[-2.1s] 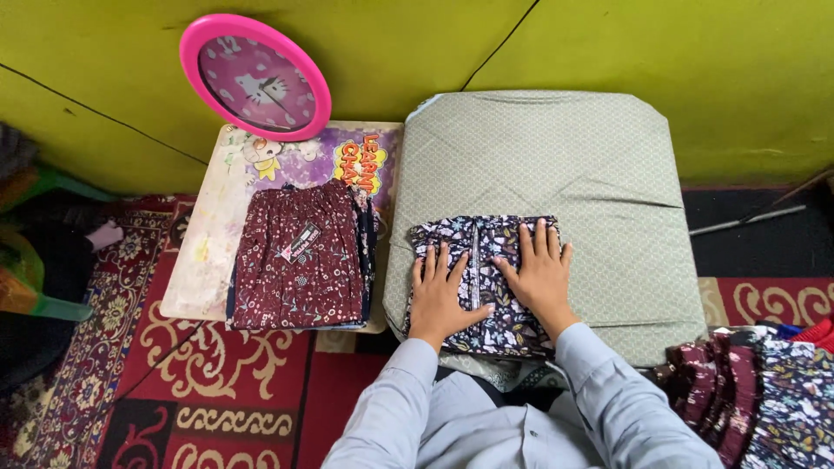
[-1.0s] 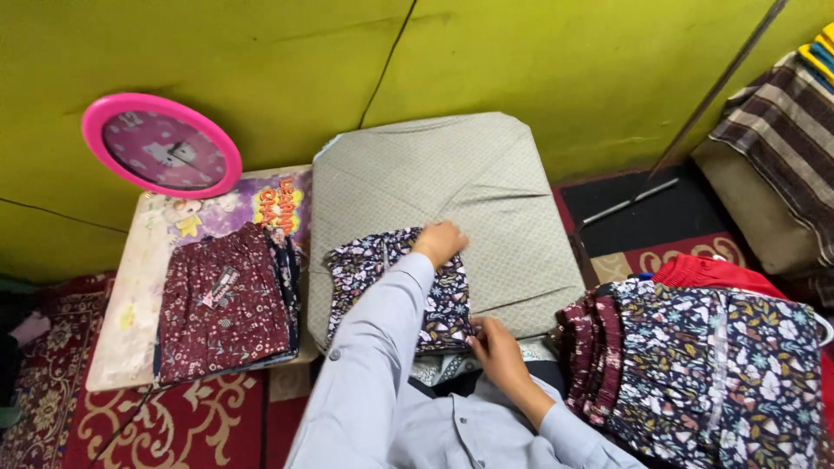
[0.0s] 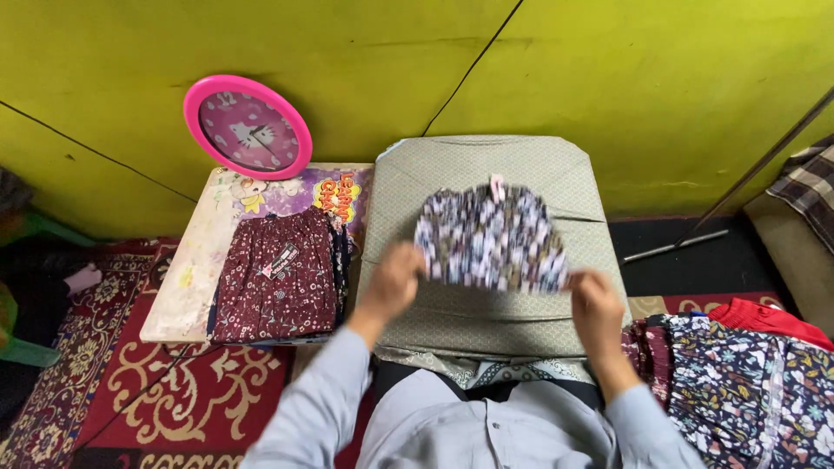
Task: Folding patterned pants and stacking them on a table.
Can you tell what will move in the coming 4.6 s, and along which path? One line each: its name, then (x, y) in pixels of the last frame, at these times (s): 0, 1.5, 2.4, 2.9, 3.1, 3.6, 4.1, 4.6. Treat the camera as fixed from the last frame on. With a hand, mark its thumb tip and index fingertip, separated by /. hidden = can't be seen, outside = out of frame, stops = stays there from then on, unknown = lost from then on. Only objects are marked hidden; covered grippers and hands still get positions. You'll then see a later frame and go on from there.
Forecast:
navy floral pants: (491, 240) (477, 288) stops
left hand: (406, 271)/(423, 271) (475, 292)/(456, 259) (477, 345)/(479, 303) (465, 337)/(435, 297) (462, 326)/(431, 290) (481, 296)/(453, 258) (490, 309)/(475, 266) (480, 286)/(446, 255)
right hand: (575, 282)/(568, 289) (479, 278)/(496, 252) (477, 329)/(477, 298) (489, 323)/(521, 292) (493, 319)/(522, 290) (475, 267)/(489, 246) (501, 274)/(488, 258) (479, 279)/(506, 247)

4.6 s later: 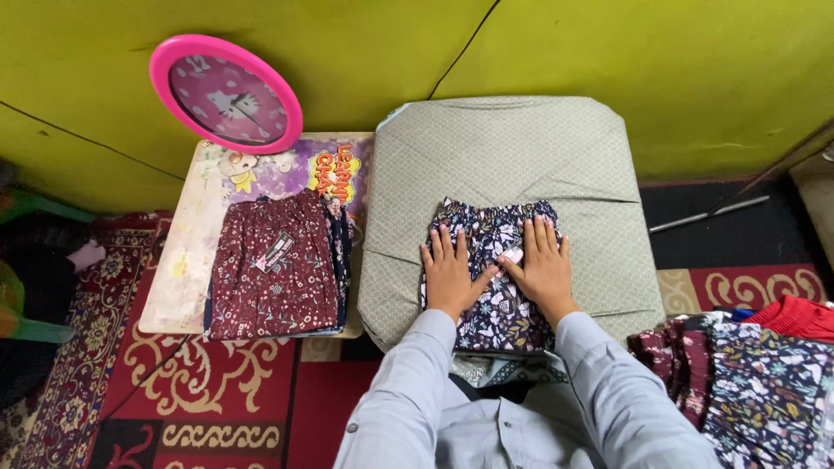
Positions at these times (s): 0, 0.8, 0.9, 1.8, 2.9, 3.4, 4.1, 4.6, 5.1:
navy floral pants: (495, 276) (496, 271) (501, 266) (285, 256) (272, 256) stops
navy floral pants: (771, 396) (771, 396) (771, 396) hidden (802, 400) (696, 353) (476, 283) (499, 288) (504, 284)
left hand: (498, 269)/(459, 231) (461, 286)/(427, 246) (454, 279)/(433, 242) (276, 291)/(231, 257) (680, 406)/(722, 403) (606, 298)/(626, 297) (413, 321)/(409, 307) stops
right hand: (497, 258)/(528, 221) (551, 283)/(547, 260) (549, 282)/(553, 253) (338, 287)/(330, 253) (719, 426)/(770, 413) (671, 389)/(714, 344) (498, 298)/(489, 294) (601, 317)/(600, 296) (543, 289)/(544, 284)

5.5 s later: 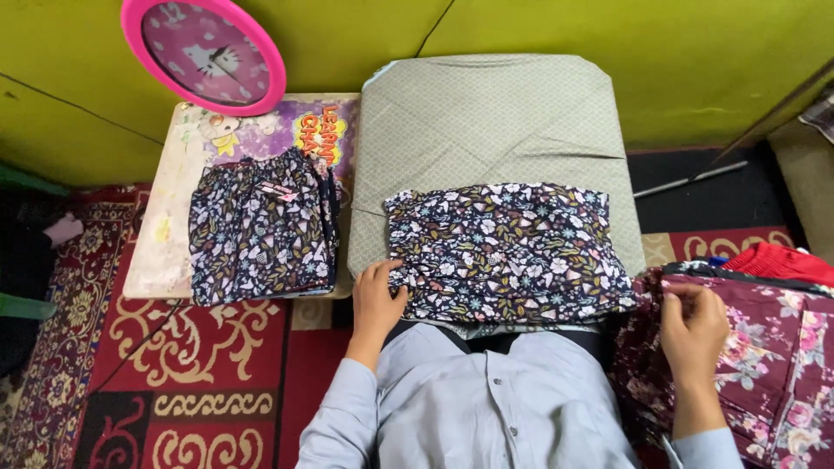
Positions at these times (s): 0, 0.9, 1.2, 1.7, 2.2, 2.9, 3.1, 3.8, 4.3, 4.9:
navy floral pants: (504, 254) (503, 259) (509, 260) (509, 266) (491, 289) (529, 58) (513, 151) (485, 233) (483, 226) (483, 226)
left hand: (402, 289)/(399, 265) (394, 268)/(401, 252) (377, 273)/(383, 259) (374, 289)/(378, 277) (389, 328)/(393, 318) (374, 151)/(378, 129) (380, 210)/(389, 197) (396, 273)/(403, 270) (461, 273)/(442, 232) (463, 276)/(447, 232)
right hand: (670, 297)/(669, 292) (607, 258)/(612, 252) (633, 255)/(641, 248) (633, 281)/(627, 268) (571, 297)/(568, 289) (695, 95)/(700, 87) (630, 189)/(637, 190) (559, 280)/(560, 267) (548, 264)/(577, 233) (539, 214)/(557, 189)

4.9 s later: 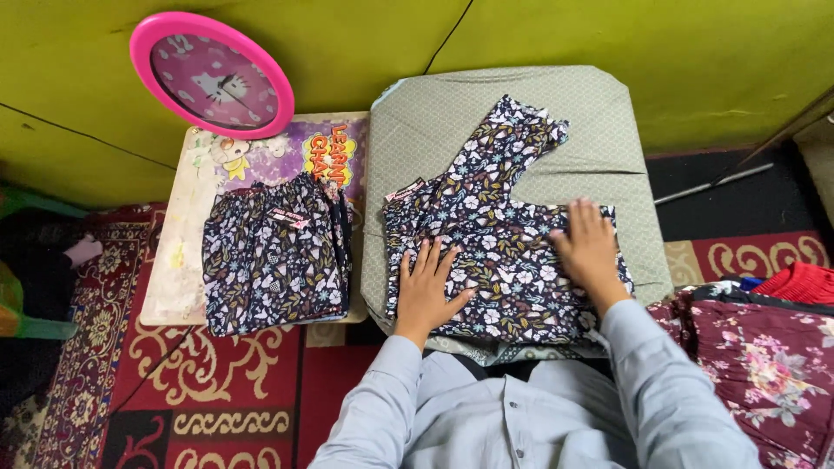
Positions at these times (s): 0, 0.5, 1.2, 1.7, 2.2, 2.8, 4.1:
navy floral pants: (493, 241) (497, 242) (465, 286) (458, 272) (457, 272) (491, 278) (482, 270)
left hand: (472, 294)/(455, 248) (487, 325)/(492, 321) (407, 320)/(410, 314) (505, 305)/(493, 286) (507, 307)/(508, 284) (470, 245)/(477, 227) (465, 256)/(448, 223)
right hand: (550, 229)/(569, 201) (585, 230)/(578, 213) (586, 267)/(586, 257) (556, 238)/(572, 227) (618, 234)/(616, 224) (612, 231)/(600, 217) (471, 262)/(488, 218)

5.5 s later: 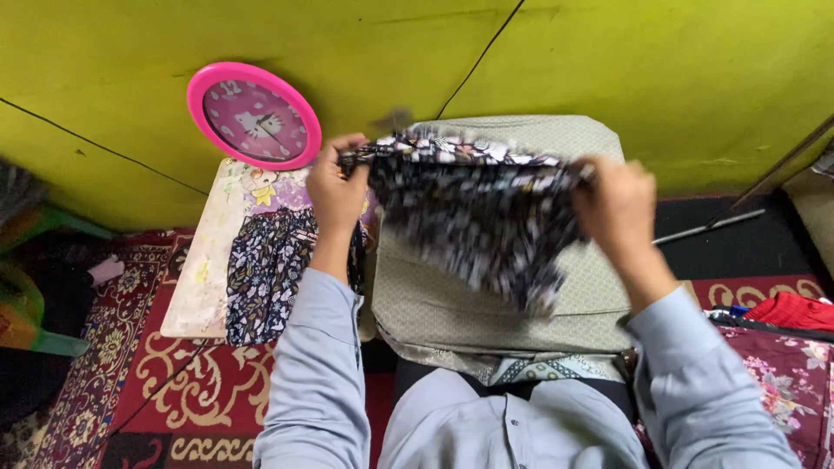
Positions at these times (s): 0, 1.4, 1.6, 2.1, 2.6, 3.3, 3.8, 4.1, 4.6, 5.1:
navy floral pants: (476, 202) (504, 268) (504, 268) (504, 268) (499, 274) (496, 300) (504, 298) stops
left hand: (364, 164)/(359, 141) (466, 313)/(461, 278) (472, 313)/(460, 276) (475, 315)/(464, 279) (474, 313)/(464, 281) (457, 305)/(451, 295) (460, 317)/(444, 283) (469, 298)/(451, 253) stops
right hand: (583, 180)/(584, 163) (457, 349)/(467, 297) (506, 339)/(526, 286) (465, 335)/(474, 283) (563, 268)/(571, 243) (574, 284)/(589, 281) (622, 310)/(630, 291) (467, 312)/(467, 276) (526, 276)/(551, 245) (549, 239)/(554, 214)

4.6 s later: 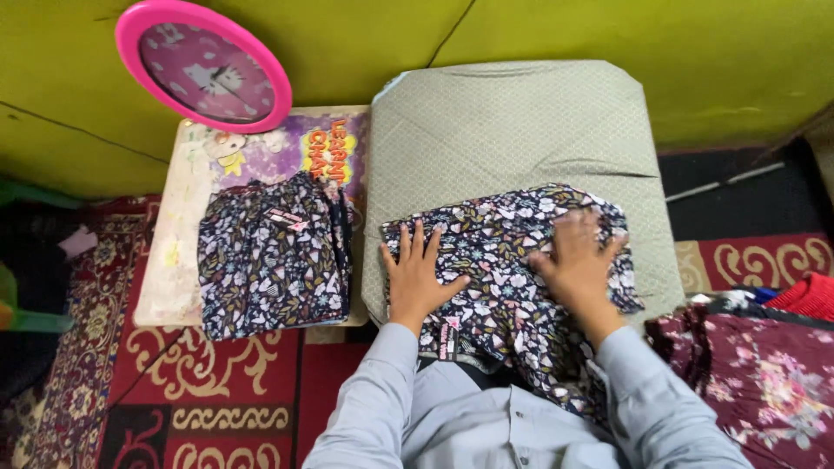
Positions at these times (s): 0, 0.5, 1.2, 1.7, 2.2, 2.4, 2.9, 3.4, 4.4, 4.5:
navy floral pants: (506, 280) (506, 280) (489, 314) (594, 96) (533, 220) (532, 230) (522, 247) (522, 247) (497, 270) (497, 276)
left hand: (469, 278)/(438, 229) (466, 277)/(440, 229) (401, 257)/(404, 241) (370, 158)/(373, 141) (412, 286)/(420, 282) (407, 301)/(409, 297) (484, 302)/(473, 263) (484, 302)/(472, 261) (435, 342)/(429, 342) (436, 342)/(431, 327)
right hand: (530, 253)/(559, 216) (556, 208)/(562, 179) (557, 357)/(554, 336) (701, 128)/(736, 97) (644, 295)/(645, 281) (649, 338)/(667, 322) (472, 321)/(485, 272) (493, 298)/(521, 250) (577, 336)/(567, 336) (601, 271)/(606, 266)

